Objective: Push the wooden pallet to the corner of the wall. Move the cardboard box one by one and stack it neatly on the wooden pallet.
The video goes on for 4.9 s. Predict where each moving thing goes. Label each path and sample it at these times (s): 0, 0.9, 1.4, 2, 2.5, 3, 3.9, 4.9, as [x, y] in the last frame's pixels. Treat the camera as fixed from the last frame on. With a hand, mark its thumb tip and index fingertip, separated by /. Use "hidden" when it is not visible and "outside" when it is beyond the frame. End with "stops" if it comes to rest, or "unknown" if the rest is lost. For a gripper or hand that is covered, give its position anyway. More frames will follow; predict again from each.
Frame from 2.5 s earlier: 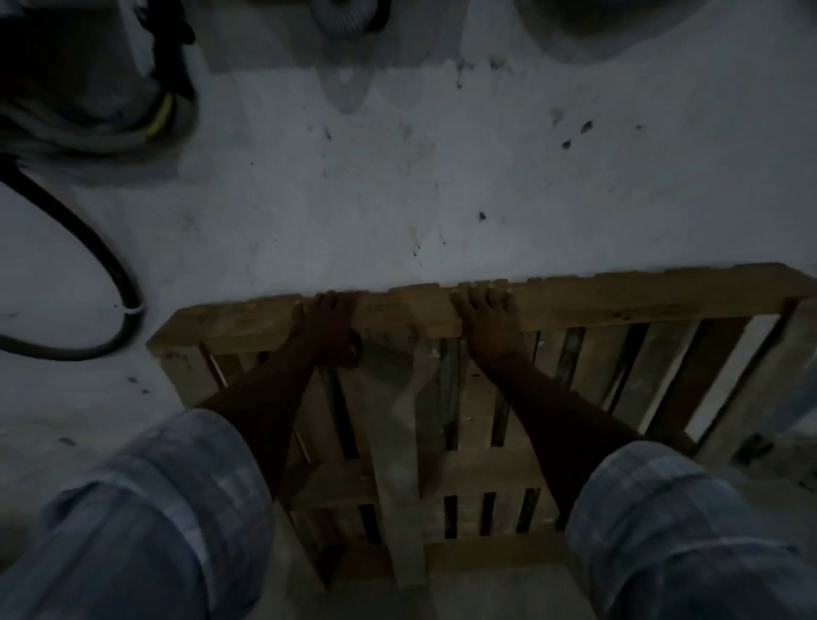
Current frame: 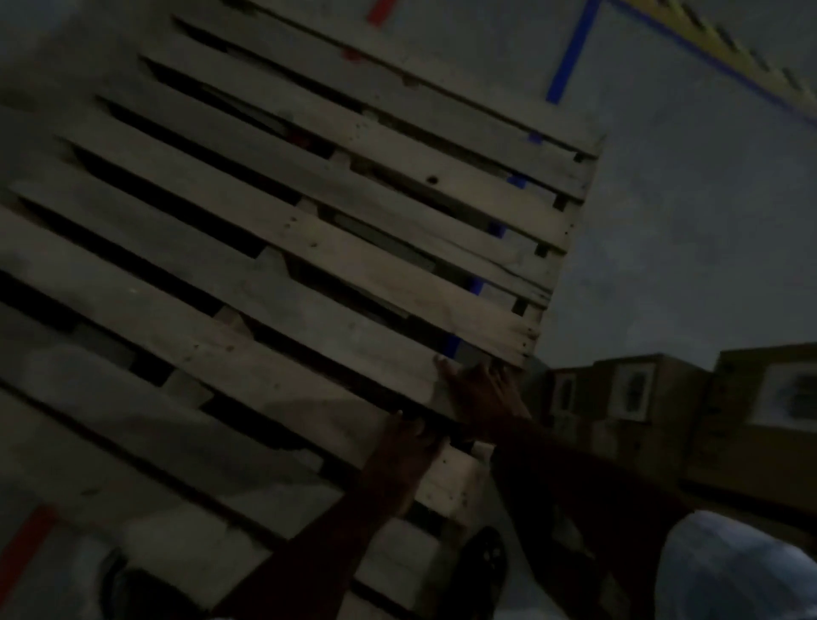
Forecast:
wooden pallet: [287, 256] [291, 280] [280, 285] [299, 278] stops
taped cardboard box: hidden hidden hidden hidden [772, 570] [772, 570] [732, 572] outside
left hand: [420, 487]/[426, 464] [333, 460]/[314, 401] [306, 491]/[306, 406] [323, 454]/[306, 395] [392, 462]/[342, 377] unknown
right hand: [446, 424]/[444, 353] [363, 478]/[402, 433] [349, 500]/[402, 442] [386, 489]/[404, 433] [548, 489]/[582, 400] unknown

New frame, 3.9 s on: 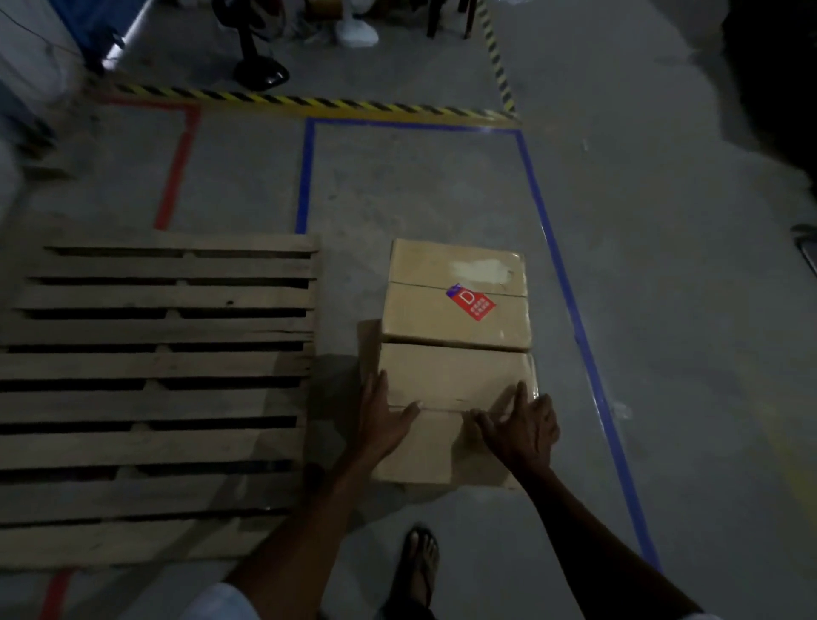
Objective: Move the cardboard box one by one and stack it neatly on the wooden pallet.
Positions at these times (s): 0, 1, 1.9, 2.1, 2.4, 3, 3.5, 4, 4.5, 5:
taped cardboard box: [456, 412] [481, 417] [338, 366] [234, 369] [106, 377] [66, 391] [67, 400] [50, 399] [32, 402] [32, 402]
taped cardboard box: [423, 439] [423, 439] [423, 439] [423, 439] [423, 439] [423, 439] [423, 439] [423, 439] [423, 439] [468, 428]
left hand: [421, 401]/[380, 370] [409, 405]/[407, 354] [173, 319]/[167, 326] outside outside outside outside outside [158, 383]/[164, 370] [396, 396]/[391, 369]
right hand: [475, 411]/[524, 385] [437, 469]/[481, 487] [357, 382]/[397, 380] [173, 351]/[209, 381] [15, 395]/[67, 371] [38, 436]/[38, 430] [39, 453]/[62, 436] [16, 462]/[40, 430] [226, 416]/[247, 391] [409, 429]/[442, 421]

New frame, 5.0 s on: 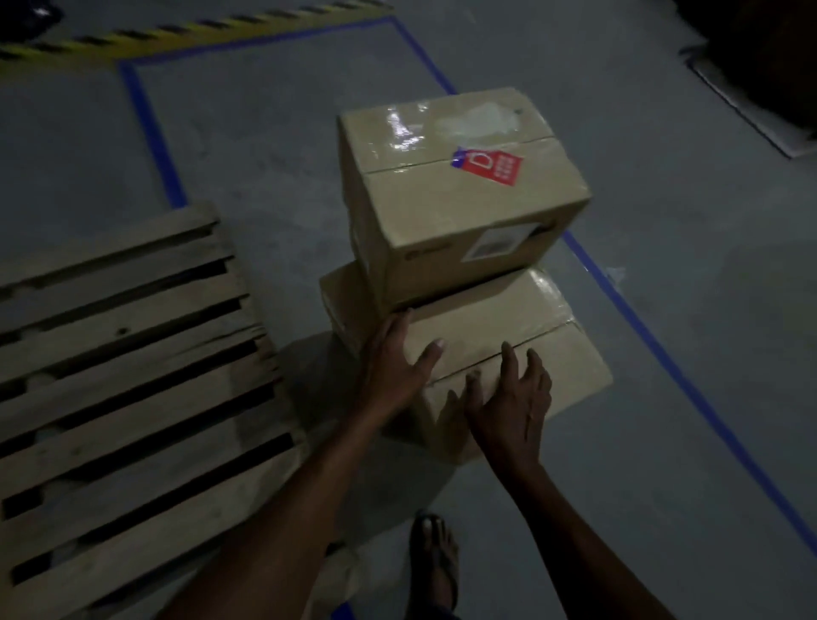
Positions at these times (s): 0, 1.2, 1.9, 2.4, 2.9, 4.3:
taped cardboard box: [498, 352] [199, 511] [1, 546] outside outside hidden
left hand: [440, 339]/[410, 308] [72, 335]/[41, 393] outside outside outside [408, 140]/[355, 92]
right hand: [473, 375]/[510, 344] [305, 390]/[334, 406] [58, 575]/[108, 508] [59, 587]/[96, 515] [52, 616]/[62, 556] [419, 213]/[486, 248]

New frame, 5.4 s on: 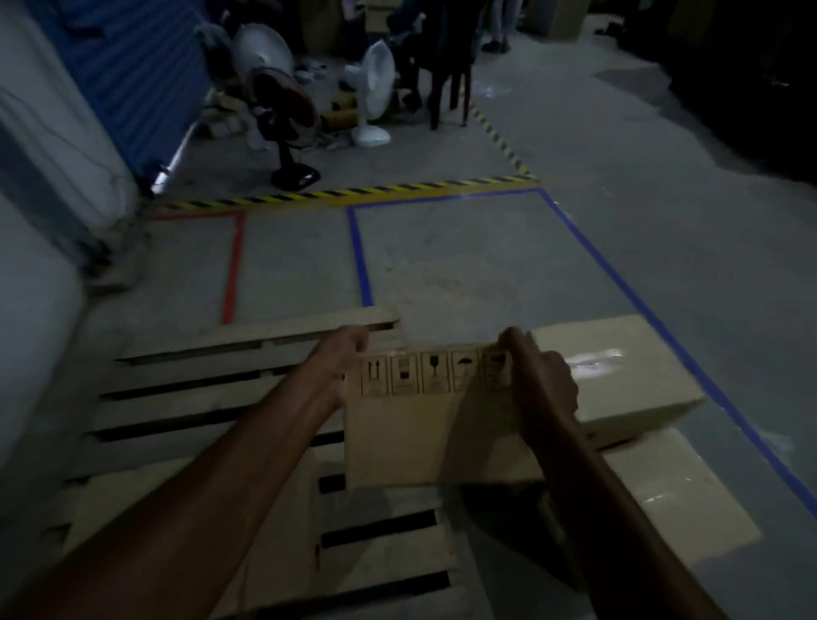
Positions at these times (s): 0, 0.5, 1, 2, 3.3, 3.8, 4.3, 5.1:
cardboard box with red sticker: [440, 415] [364, 410] [290, 405] [170, 491] [179, 501] [139, 520] [111, 527] [111, 527]

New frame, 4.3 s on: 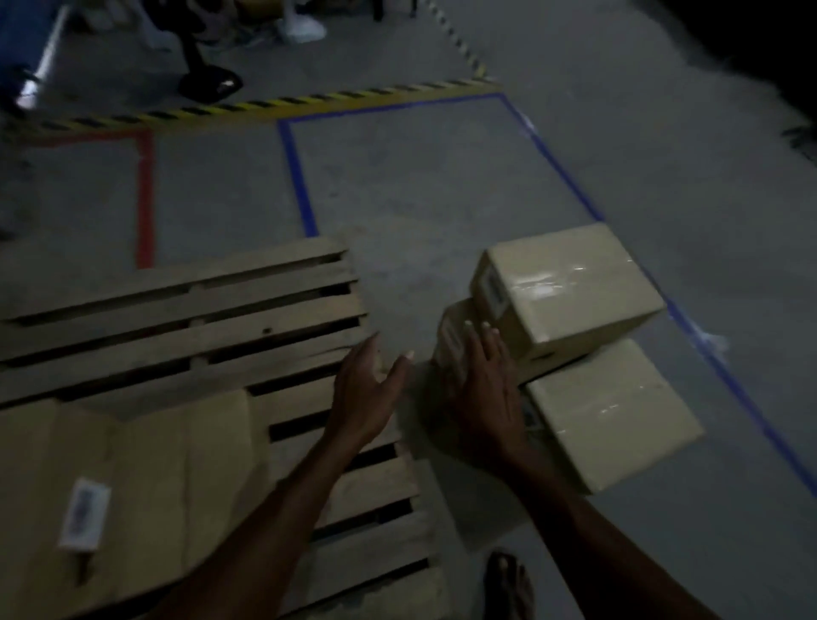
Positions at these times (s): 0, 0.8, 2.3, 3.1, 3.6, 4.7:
taped cardboard box: [568, 294] [572, 290] [123, 463] [130, 476] [132, 470] [120, 476]
taped cardboard box: [613, 415] [613, 415] [613, 415] [613, 415] [613, 415] [577, 430]
left hand: [411, 349]/[382, 329] [530, 268]/[499, 238] [38, 576]/[17, 554] [106, 569]/[102, 530] [122, 567]/[123, 534] [583, 415]/[565, 376]
right hand: [448, 368]/[473, 328] [554, 319]/[582, 306] [166, 515]/[191, 467] [141, 559]/[163, 504] [126, 571]/[148, 525] [600, 437]/[631, 426]

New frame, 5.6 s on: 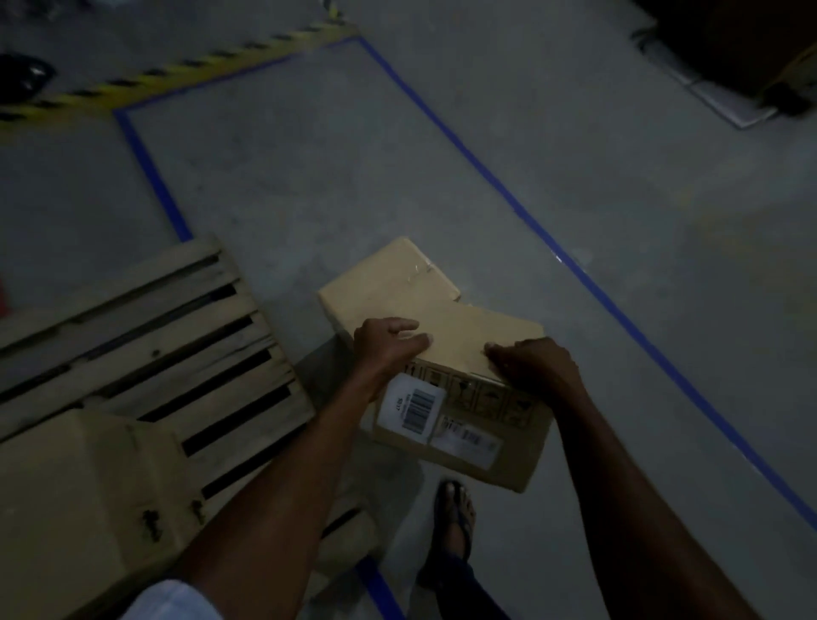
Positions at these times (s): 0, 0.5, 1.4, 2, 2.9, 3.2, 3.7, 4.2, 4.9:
taped cardboard box: [466, 396] [518, 250] outside outside outside outside outside outside outside
left hand: [430, 340]/[415, 327] [341, 205]/[279, 214] outside outside outside outside outside outside outside
right hand: [486, 340]/[512, 367] [483, 173]/[480, 200] outside outside outside outside outside outside outside

